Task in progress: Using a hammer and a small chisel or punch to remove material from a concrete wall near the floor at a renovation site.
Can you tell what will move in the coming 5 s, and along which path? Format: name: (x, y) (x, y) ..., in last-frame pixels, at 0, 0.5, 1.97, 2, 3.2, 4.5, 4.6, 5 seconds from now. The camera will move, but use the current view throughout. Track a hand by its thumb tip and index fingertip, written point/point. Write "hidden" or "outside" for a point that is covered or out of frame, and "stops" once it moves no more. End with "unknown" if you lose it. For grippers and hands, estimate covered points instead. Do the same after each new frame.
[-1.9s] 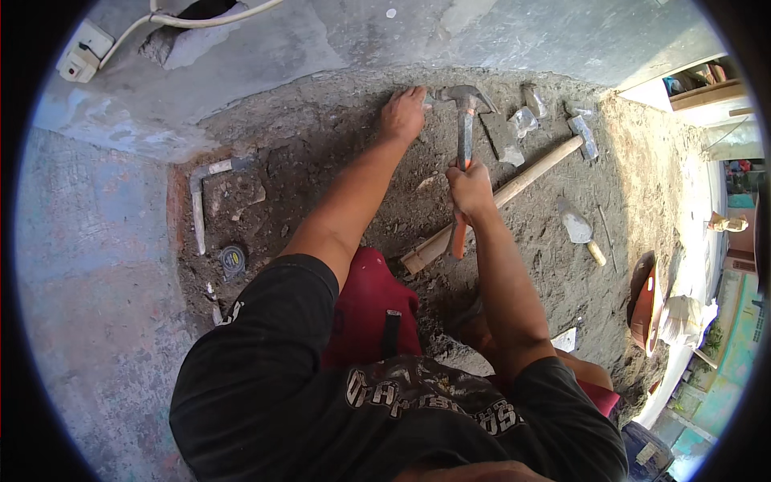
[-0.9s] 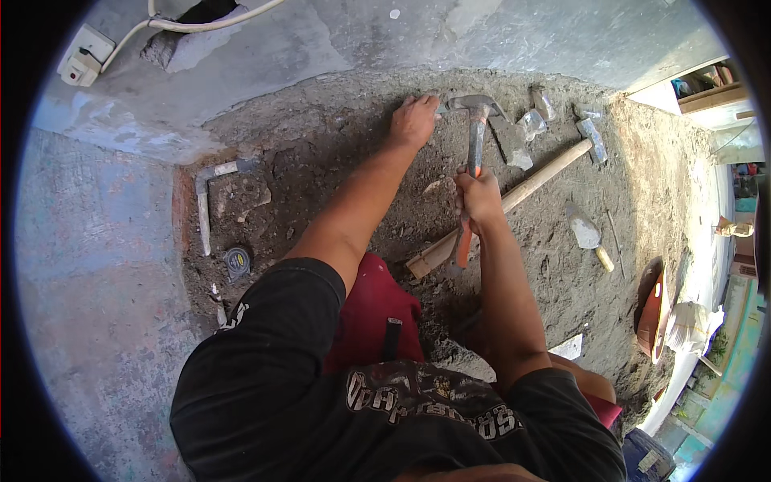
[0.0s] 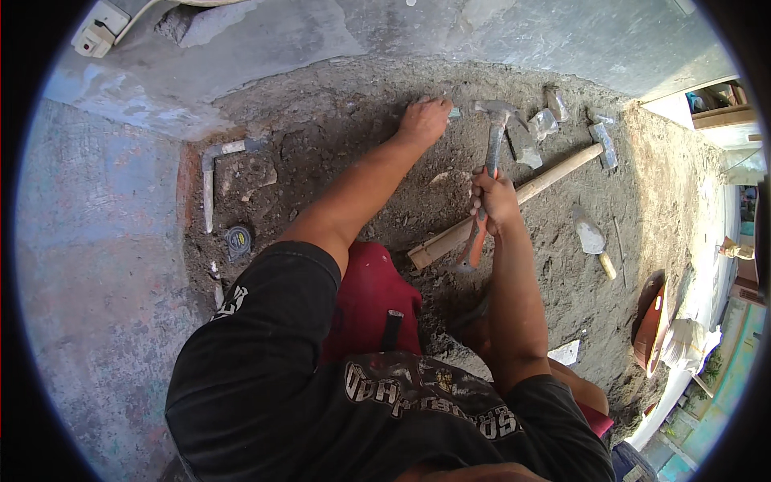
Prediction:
claw hammer with orange and grey handle: (492, 165) (521, 171) (528, 138) (493, 134) (532, 106) (513, 185) (503, 184) (450, 142)
small metal chisel with greenish grip: (451, 113) (454, 107) (430, 71) (430, 73) (426, 73) (375, 113) (367, 112) (370, 93)
left hand: (442, 120)/(443, 108) (444, 112)/(449, 100) (436, 80)/(426, 65) (434, 82)/(423, 67) (432, 93)/(425, 76) (371, 119)/(374, 106) (361, 115)/(362, 101) (366, 97)/(360, 86)
right hand: (474, 177)/(476, 176) (500, 190)/(502, 181) (489, 138)/(493, 132) (478, 146)/(483, 141) (480, 122)/(483, 119) (488, 194)/(496, 184) (477, 193)/(485, 184) (419, 156)/(426, 153)

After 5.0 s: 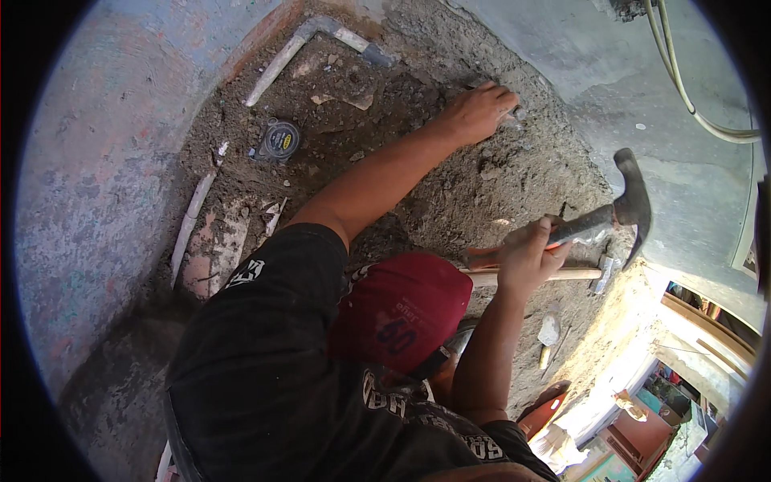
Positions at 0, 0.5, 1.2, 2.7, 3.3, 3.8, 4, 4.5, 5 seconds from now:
claw hammer with orange and grey handle: (569, 230) (515, 181) (553, 212) (551, 239) (560, 225) (544, 207) (514, 191) (531, 191) (529, 205)
small metal chisel with greenish grip: (508, 113) (485, 109) (504, 119) (509, 131) (515, 125) (505, 122) (498, 116) (496, 109) (498, 126)
left hand: (502, 113)/(506, 101) (488, 110)/(487, 95) (494, 121)/(500, 106) (511, 144)/(510, 124) (510, 134)/(517, 115) (507, 119)/(510, 101) (506, 124)/(508, 106) (501, 120)/(505, 104) (487, 137)/(490, 119)
right hand: (540, 219)/(541, 217) (501, 192)/(503, 195) (525, 203)/(523, 205) (527, 237)/(524, 240) (531, 207)/(525, 212) (519, 202)/(518, 209) (513, 194)/(512, 202) (505, 189)/(506, 195) (504, 206)/(504, 214)

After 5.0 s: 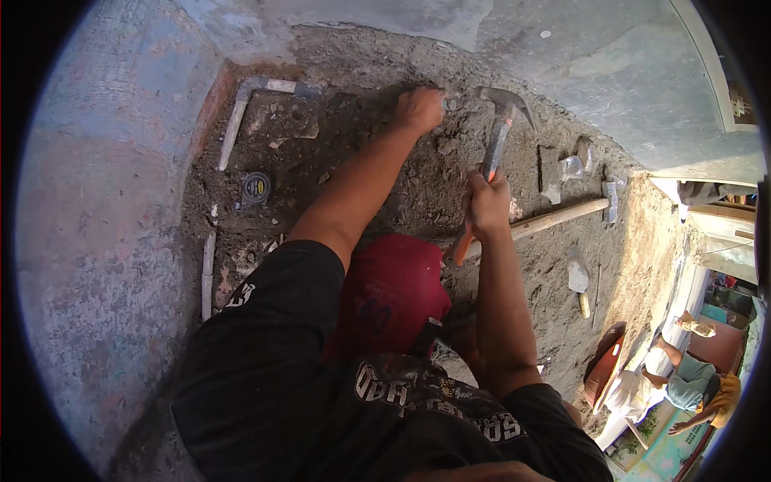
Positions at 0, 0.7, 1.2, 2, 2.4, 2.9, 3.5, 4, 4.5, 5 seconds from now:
claw hammer with orange and grey handle: (492, 163) (490, 159) (469, 165) (497, 175) (520, 193) (581, 247) (638, 320) (611, 189) (557, 159) (628, 153)
small metal chisel with greenish grip: (445, 105) (445, 105) (428, 99) (438, 108) (450, 116) (480, 145) (517, 141) (515, 108) (507, 111) (505, 97)
left hand: (438, 118)/(436, 102) (445, 115)/(442, 98) (435, 100)/(431, 85) (436, 118)/(433, 104) (458, 125)/(451, 112) (493, 149)/(483, 140) (515, 149)/(519, 134) (516, 115)/(508, 100) (515, 118)/(508, 102) (513, 108)/(499, 93)
right hand: (468, 173)/(472, 181) (474, 159)/(477, 166) (460, 168)/(463, 174) (475, 182)/(479, 187) (497, 199)/(497, 201) (563, 250)/(560, 253) (629, 331)/(629, 323) (597, 191)/(592, 185) (559, 168)/(562, 169) (600, 160)/(593, 159)

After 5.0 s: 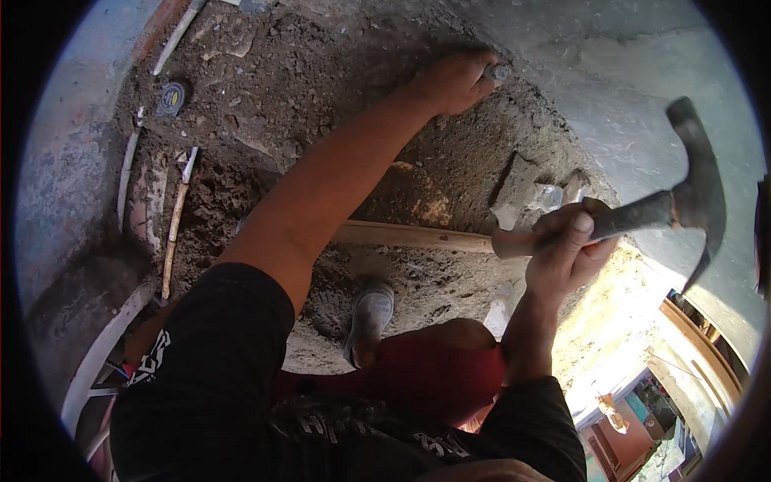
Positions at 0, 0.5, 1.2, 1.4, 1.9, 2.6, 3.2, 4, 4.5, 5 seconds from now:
claw hammer with orange and grey handle: (620, 221) (528, 165) (514, 165) (610, 215) (533, 236) (553, 244) (549, 261) (530, 257) (548, 197) (573, 190)
small metal chisel with greenish grip: (493, 72) (492, 76) (484, 74) (489, 71) (486, 154) (502, 149) (533, 182) (517, 87) (523, 88) (536, 92)
left hand: (496, 88)/(488, 65) (494, 89)/(491, 66) (490, 84)/(484, 57) (494, 86)/(488, 62) (480, 158)/(491, 142) (494, 144)/(505, 131) (528, 186)/(539, 172) (515, 98)/(527, 95) (524, 106)/(527, 91) (520, 102)/(528, 91)
right hand: (569, 205)/(563, 199) (531, 181)/(535, 185) (512, 177)/(524, 181) (548, 193)/(544, 189) (510, 246)/(510, 236) (536, 252)/(533, 237) (537, 265)/(533, 252) (519, 260)/(519, 253) (538, 206)/(550, 204) (546, 199)/(558, 199)

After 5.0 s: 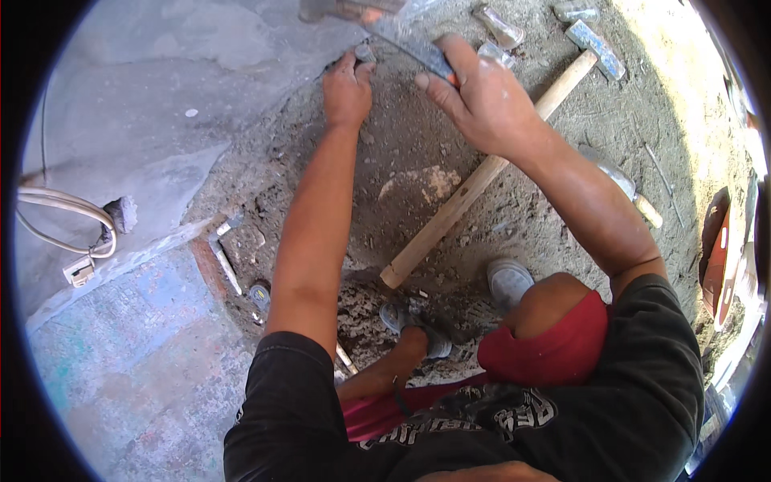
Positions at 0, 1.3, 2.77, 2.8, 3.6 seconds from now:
claw hammer with orange and grey handle: (428, 58) (469, 45) (454, 60) (460, 62) (421, 95)
small metal chisel with greenish grip: (360, 53) (370, 50) (351, 65) (352, 65) (343, 84)
left hand: (367, 71)/(360, 60) (382, 63)/(365, 57) (362, 75)/(349, 66) (363, 75)/(351, 66) (360, 82)/(351, 77)
right hand: (425, 96)/(441, 76) (442, 87)/(462, 73) (422, 95)/(446, 83) (425, 96)/(448, 84) (435, 118)/(452, 104)

